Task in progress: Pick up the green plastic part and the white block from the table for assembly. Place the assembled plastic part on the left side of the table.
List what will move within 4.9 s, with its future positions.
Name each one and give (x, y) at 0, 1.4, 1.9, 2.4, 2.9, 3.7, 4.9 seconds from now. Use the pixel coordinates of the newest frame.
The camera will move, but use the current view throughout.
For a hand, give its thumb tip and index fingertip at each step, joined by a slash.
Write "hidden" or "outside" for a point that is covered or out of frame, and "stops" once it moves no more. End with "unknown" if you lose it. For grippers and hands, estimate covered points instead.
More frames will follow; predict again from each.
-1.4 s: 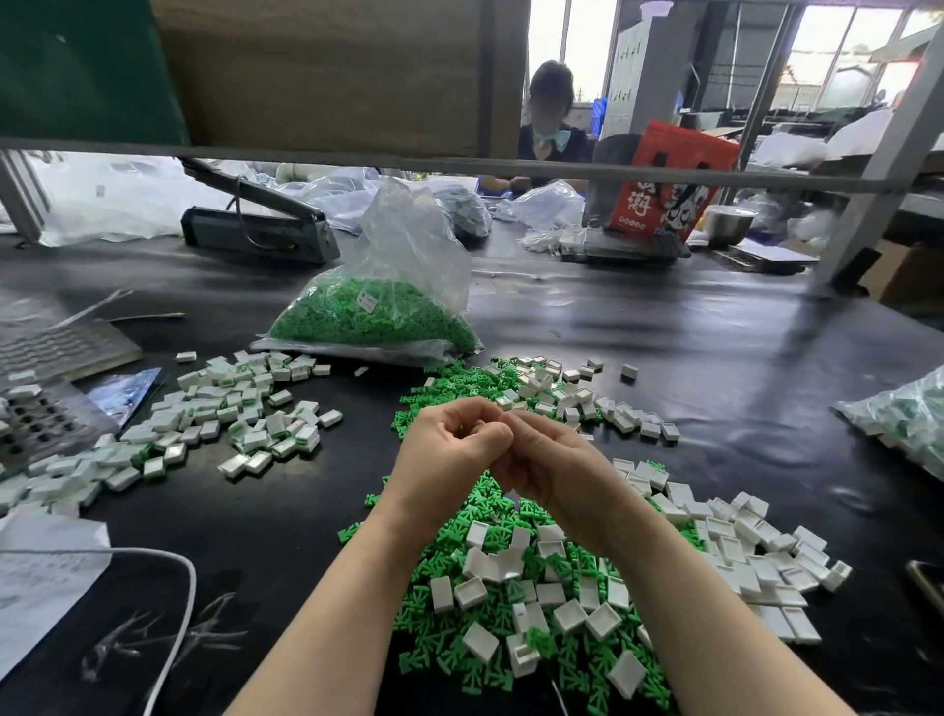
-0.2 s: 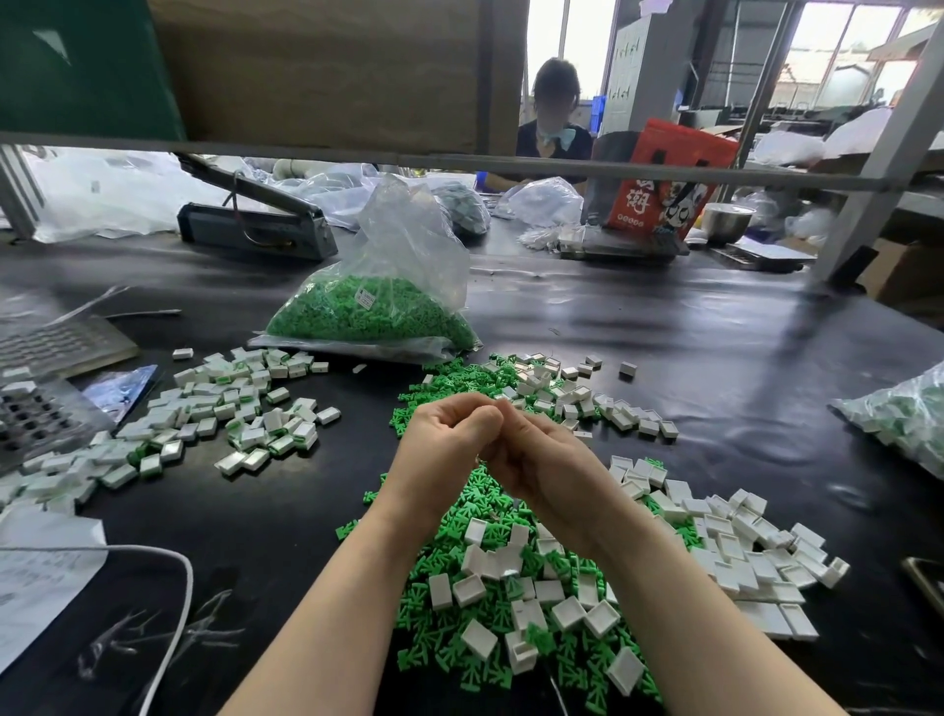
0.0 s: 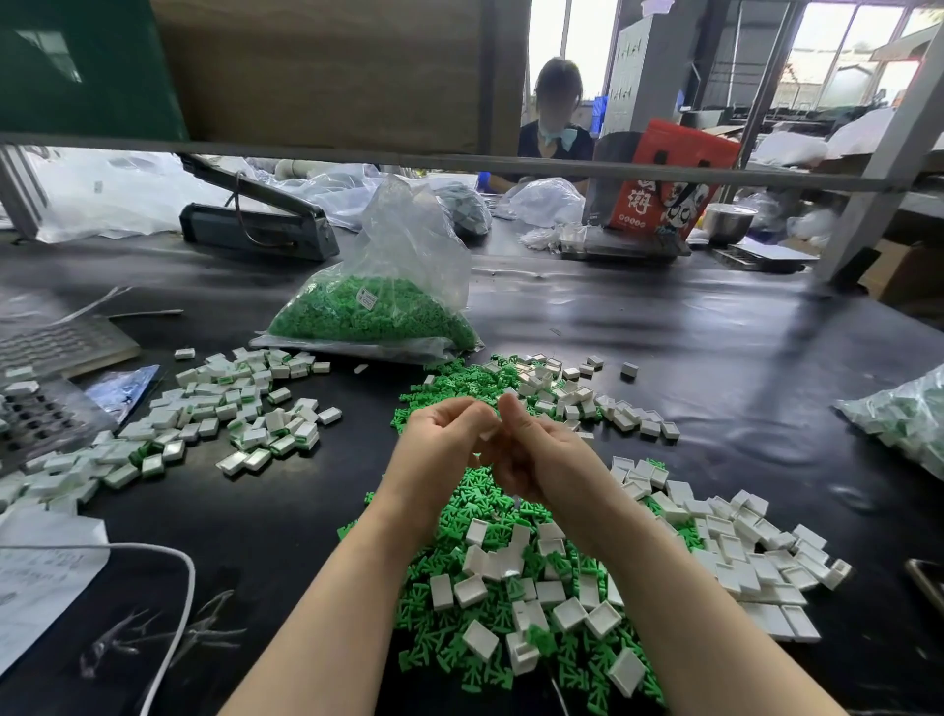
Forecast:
small white plastic block: hidden (557, 453) (536, 428) (500, 419) (483, 412) (506, 410) (505, 409)
left hand: (496, 413)/(499, 438) (468, 422)/(486, 422) (506, 429)/(516, 432) (514, 431)/(501, 420) (499, 418)/(478, 411) (515, 413)/(505, 409) (509, 412)/(506, 404)
right hand: (499, 394)/(485, 459) (561, 451)/(551, 430) (531, 425)/(532, 415) (493, 480)/(476, 450) (502, 461)/(504, 463) (537, 396)/(535, 394) (522, 409)/(518, 402)

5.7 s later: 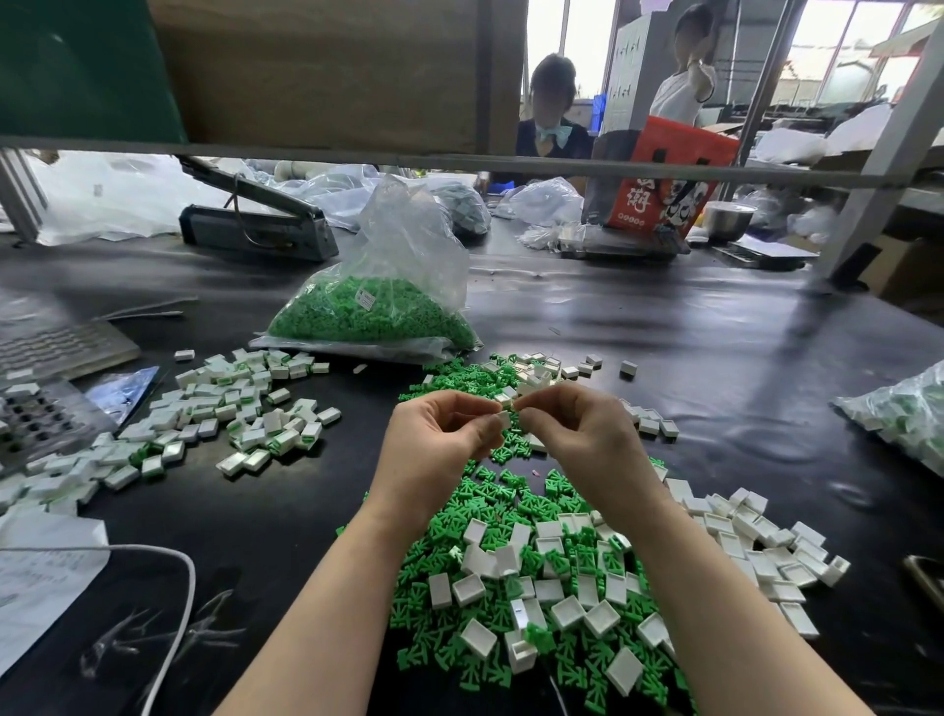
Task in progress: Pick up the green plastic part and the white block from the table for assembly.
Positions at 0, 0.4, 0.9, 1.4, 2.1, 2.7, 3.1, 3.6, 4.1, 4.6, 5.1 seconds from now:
small white plastic block: (503, 415) (506, 424) (508, 425) (505, 435) (505, 426) (513, 411) (513, 412) hidden hidden hidden (491, 400)
left hand: (504, 421)/(502, 414) (509, 429)/(505, 422) (507, 431)/(508, 420) (501, 441)/(503, 437) (502, 432)/(507, 417) (511, 415)/(514, 402) (512, 413)/(521, 408) (505, 430)/(508, 432) (509, 429)/(511, 435) (505, 427)/(510, 435) (485, 399)/(490, 400)
right hand: (520, 416)/(513, 407) (514, 418)/(513, 416) (516, 420)/(523, 450) (512, 436)/(525, 456) (511, 424)/(519, 453) (526, 383)/(495, 435) (518, 390)/(489, 431) (498, 414)/(465, 432) (499, 407)/(470, 431) (496, 406)/(468, 437) (528, 386)/(503, 445)

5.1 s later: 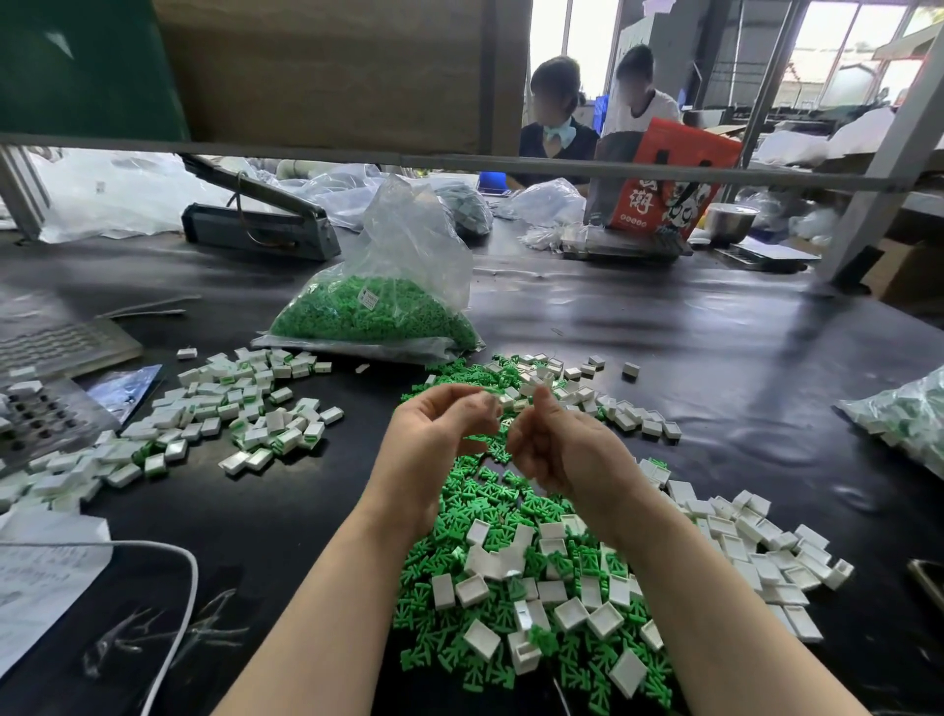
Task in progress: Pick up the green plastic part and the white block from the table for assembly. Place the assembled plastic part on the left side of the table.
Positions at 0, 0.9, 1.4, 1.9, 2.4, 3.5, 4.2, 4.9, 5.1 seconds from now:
small white plastic block: hidden (542, 449) (515, 432) (489, 409) (489, 401) (497, 400) (506, 406) (501, 424) (508, 428)
small green plastic clip: hidden hidden hidden hidden hidden (533, 392) (515, 408) (510, 425) (513, 428)
left hand: (488, 400)/(494, 401) (276, 412)/(323, 391) (502, 425)/(511, 426) (511, 426)/(498, 403) (502, 410)/(494, 397) (499, 406)/(498, 395) (508, 413)/(502, 408) (500, 423)/(498, 418) (504, 432)/(509, 425)
right hand: (532, 388)/(507, 446) (547, 456)/(526, 429) (514, 429)/(523, 415) (489, 494)/(479, 466) (501, 484)/(492, 472) (540, 401)/(530, 380) (520, 414)/(517, 405) (511, 426)/(518, 443) (513, 433)/(519, 448)

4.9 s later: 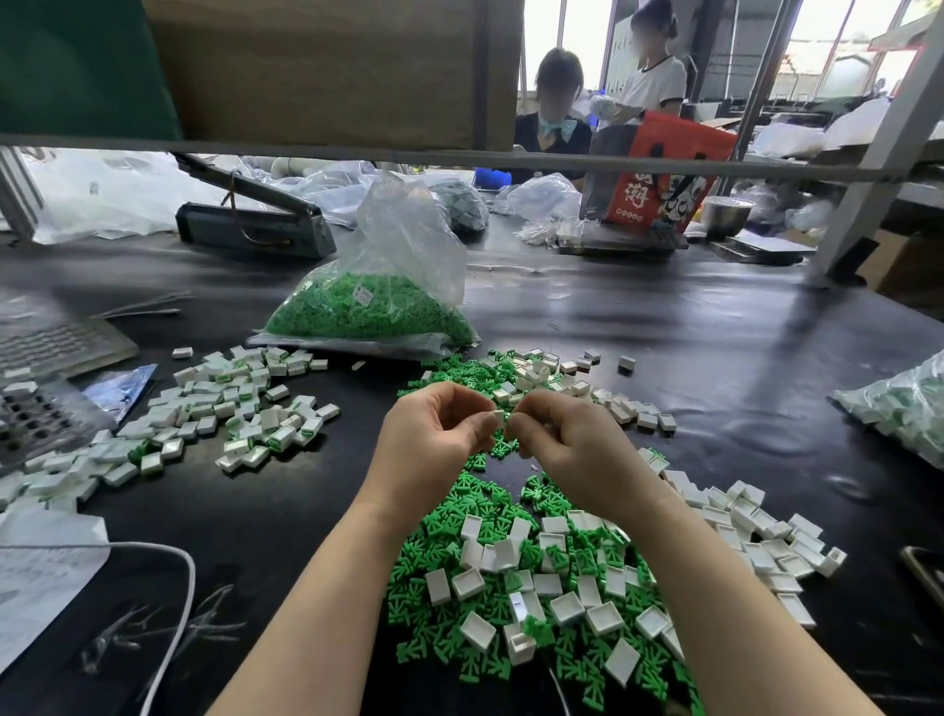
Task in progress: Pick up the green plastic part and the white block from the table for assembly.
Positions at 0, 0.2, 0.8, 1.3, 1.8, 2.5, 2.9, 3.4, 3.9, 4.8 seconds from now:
small white plastic block: (496, 418) (502, 422) (503, 431) (500, 428) (500, 448) (500, 442) (512, 411) (512, 398) hidden hidden
small green plastic clip: (504, 419) (508, 422) (507, 430) (506, 425) (505, 443) (505, 437) (518, 409) (518, 396) hidden hidden
left hand: (495, 417)/(493, 412) (499, 426)/(504, 419) (495, 435)/(504, 431) (498, 428)/(504, 424) (499, 450)/(502, 462) (501, 439)/(506, 447) (509, 412)/(513, 419) (512, 401)/(518, 414) (497, 423)/(507, 425) (499, 423)/(503, 427)
right hand: (506, 420)/(513, 437) (508, 427)/(514, 442) (507, 436)/(510, 453) (505, 429)/(512, 449) (505, 451)/(529, 479) (501, 441)/(513, 481) (524, 383)/(474, 439) (521, 378)/(481, 420) (499, 406)/(470, 430) (492, 401)/(474, 426)

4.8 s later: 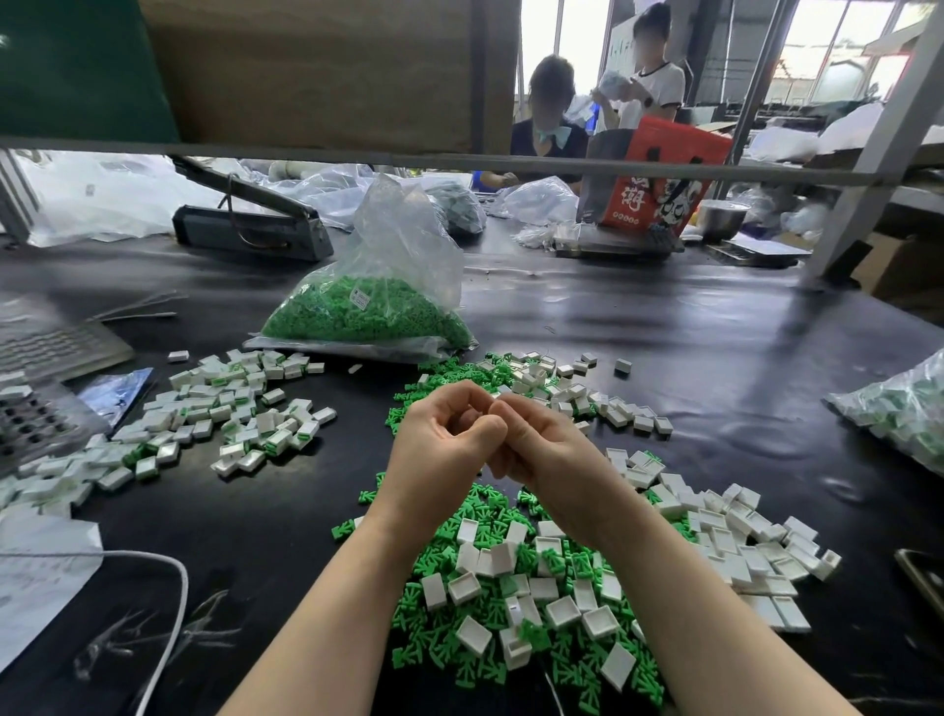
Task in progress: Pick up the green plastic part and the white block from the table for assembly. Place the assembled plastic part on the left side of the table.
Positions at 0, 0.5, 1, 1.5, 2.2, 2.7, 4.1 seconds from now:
small white plastic block: hidden hidden hidden hidden hidden (525, 422) (499, 402)
left hand: (495, 426)/(499, 430) (493, 423)/(496, 431) (362, 390)/(375, 400) (250, 426)/(291, 406) (468, 410)/(483, 413) (529, 437)/(526, 413) (513, 418)/(497, 398)
right hand: (489, 404)/(470, 430) (487, 401)/(460, 428) (551, 398)/(546, 421) (582, 445)/(597, 451) (606, 459)/(605, 456) (520, 418)/(532, 401) (530, 405)/(529, 391)

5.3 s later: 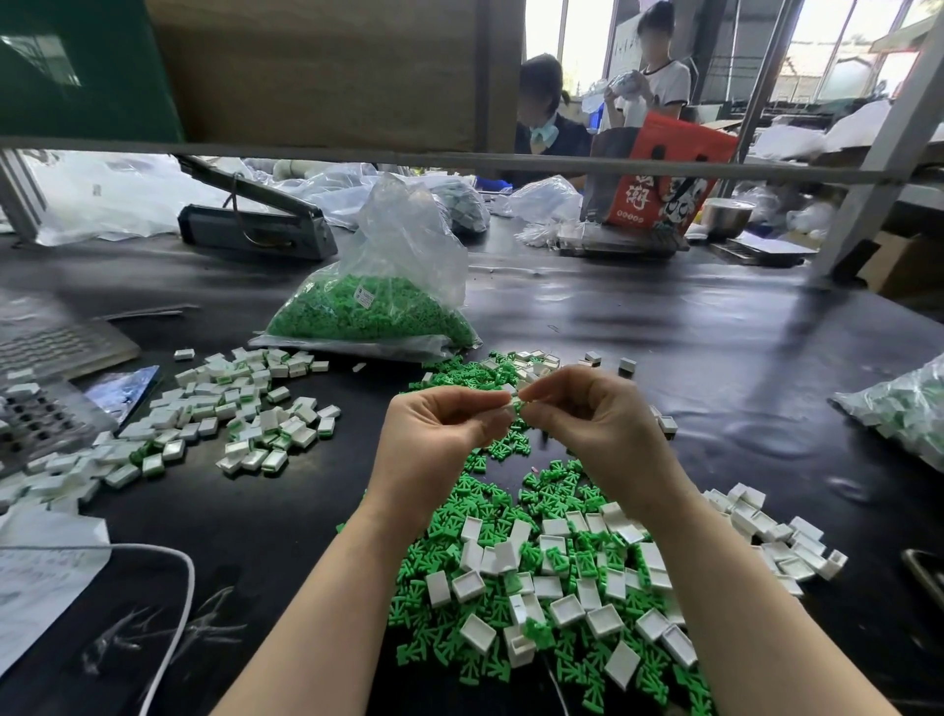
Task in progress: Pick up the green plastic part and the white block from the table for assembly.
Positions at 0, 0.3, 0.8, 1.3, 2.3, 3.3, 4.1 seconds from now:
small white plastic block: (510, 402) (510, 417) (513, 431) (510, 427) (497, 409) (501, 447) (520, 458)
small green plastic clip: (518, 404) (517, 419) (519, 431) (515, 427) (504, 413) (507, 443) (524, 452)
left hand: (510, 419)/(511, 398) (506, 424)/(513, 409) (503, 438)/(515, 427) (501, 435)/(513, 423) (496, 415)/(499, 402) (496, 450)/(503, 446) (514, 461)/(524, 450)
right hand: (520, 412)/(521, 399) (514, 423)/(525, 450) (516, 440)/(531, 466) (510, 436)/(523, 463) (509, 417)/(519, 432) (505, 449)/(524, 481) (520, 460)/(525, 485)

